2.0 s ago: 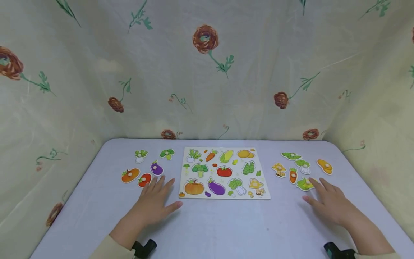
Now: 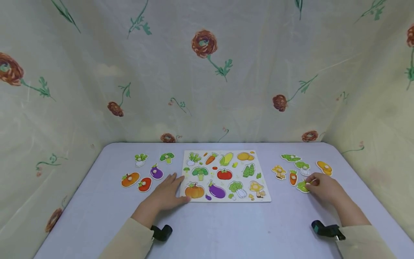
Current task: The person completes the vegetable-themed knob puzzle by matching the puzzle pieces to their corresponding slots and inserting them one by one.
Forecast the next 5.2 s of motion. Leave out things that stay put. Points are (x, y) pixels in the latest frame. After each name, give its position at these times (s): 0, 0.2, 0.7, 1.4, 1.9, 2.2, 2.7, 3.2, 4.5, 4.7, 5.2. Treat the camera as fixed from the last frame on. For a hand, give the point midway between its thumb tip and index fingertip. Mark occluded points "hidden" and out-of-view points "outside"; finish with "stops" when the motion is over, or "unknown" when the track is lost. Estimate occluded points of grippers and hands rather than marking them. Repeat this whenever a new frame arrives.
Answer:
corn puzzle piece: (306, 186) (306, 186) (307, 186) (301, 176) (278, 164) (261, 157) (240, 153) (227, 157) stops
right hand: (307, 181) (306, 181) (308, 181) (302, 172) (279, 160) (264, 154) (244, 150) (233, 153) stops

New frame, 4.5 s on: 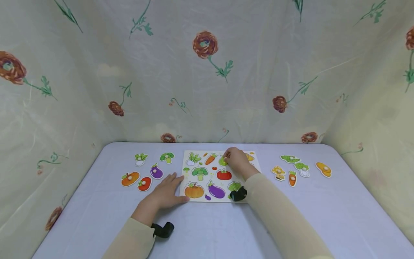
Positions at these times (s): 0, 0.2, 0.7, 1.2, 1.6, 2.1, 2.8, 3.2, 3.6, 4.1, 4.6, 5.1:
carrot puzzle piece: (292, 179) (292, 179) (292, 179) (292, 179) (292, 179) (292, 179) (292, 179) (292, 179) (292, 180) (292, 180) (290, 175) (273, 165)
right hand: (231, 157) (231, 157) (233, 155) (245, 152) (261, 154) (283, 161) (295, 172) (294, 175) (292, 176) (292, 176) (289, 172) (274, 162)

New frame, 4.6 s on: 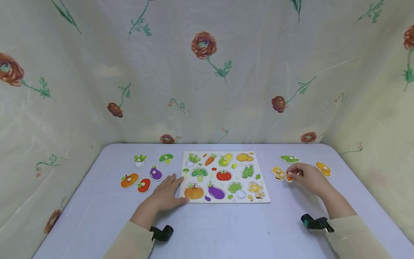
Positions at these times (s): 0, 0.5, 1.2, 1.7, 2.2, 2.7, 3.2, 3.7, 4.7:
carrot puzzle piece: (290, 176) (272, 165) (233, 155) (213, 157) stops
right hand: (289, 172) (274, 163) (238, 153) (221, 153) (216, 157) (216, 158) (215, 158) (216, 156) (239, 148)

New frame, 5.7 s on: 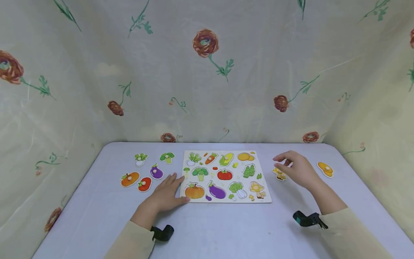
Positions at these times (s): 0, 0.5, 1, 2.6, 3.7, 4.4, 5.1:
mushroom puzzle piece: (280, 173) (280, 173) (280, 173) (275, 174) (258, 188) stops
right hand: (278, 161) (281, 168) (280, 169) (276, 169) (260, 183) stops

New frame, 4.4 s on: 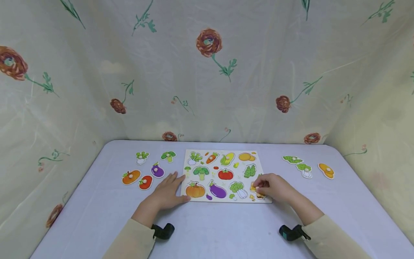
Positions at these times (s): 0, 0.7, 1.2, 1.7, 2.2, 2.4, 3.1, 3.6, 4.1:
right hand: (259, 185) (260, 183) (274, 170) (300, 161) (309, 160) (309, 163) (306, 168) (306, 167) (305, 162)

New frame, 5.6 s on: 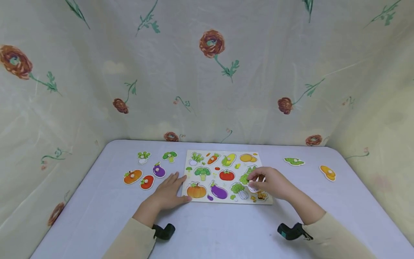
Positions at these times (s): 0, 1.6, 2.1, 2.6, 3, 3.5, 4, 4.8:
napa cabbage puzzle piece: (250, 183) (240, 190) stops
right hand: (253, 180) (245, 187) (256, 175) (280, 158) (291, 154) (298, 154) (296, 158) (295, 158)

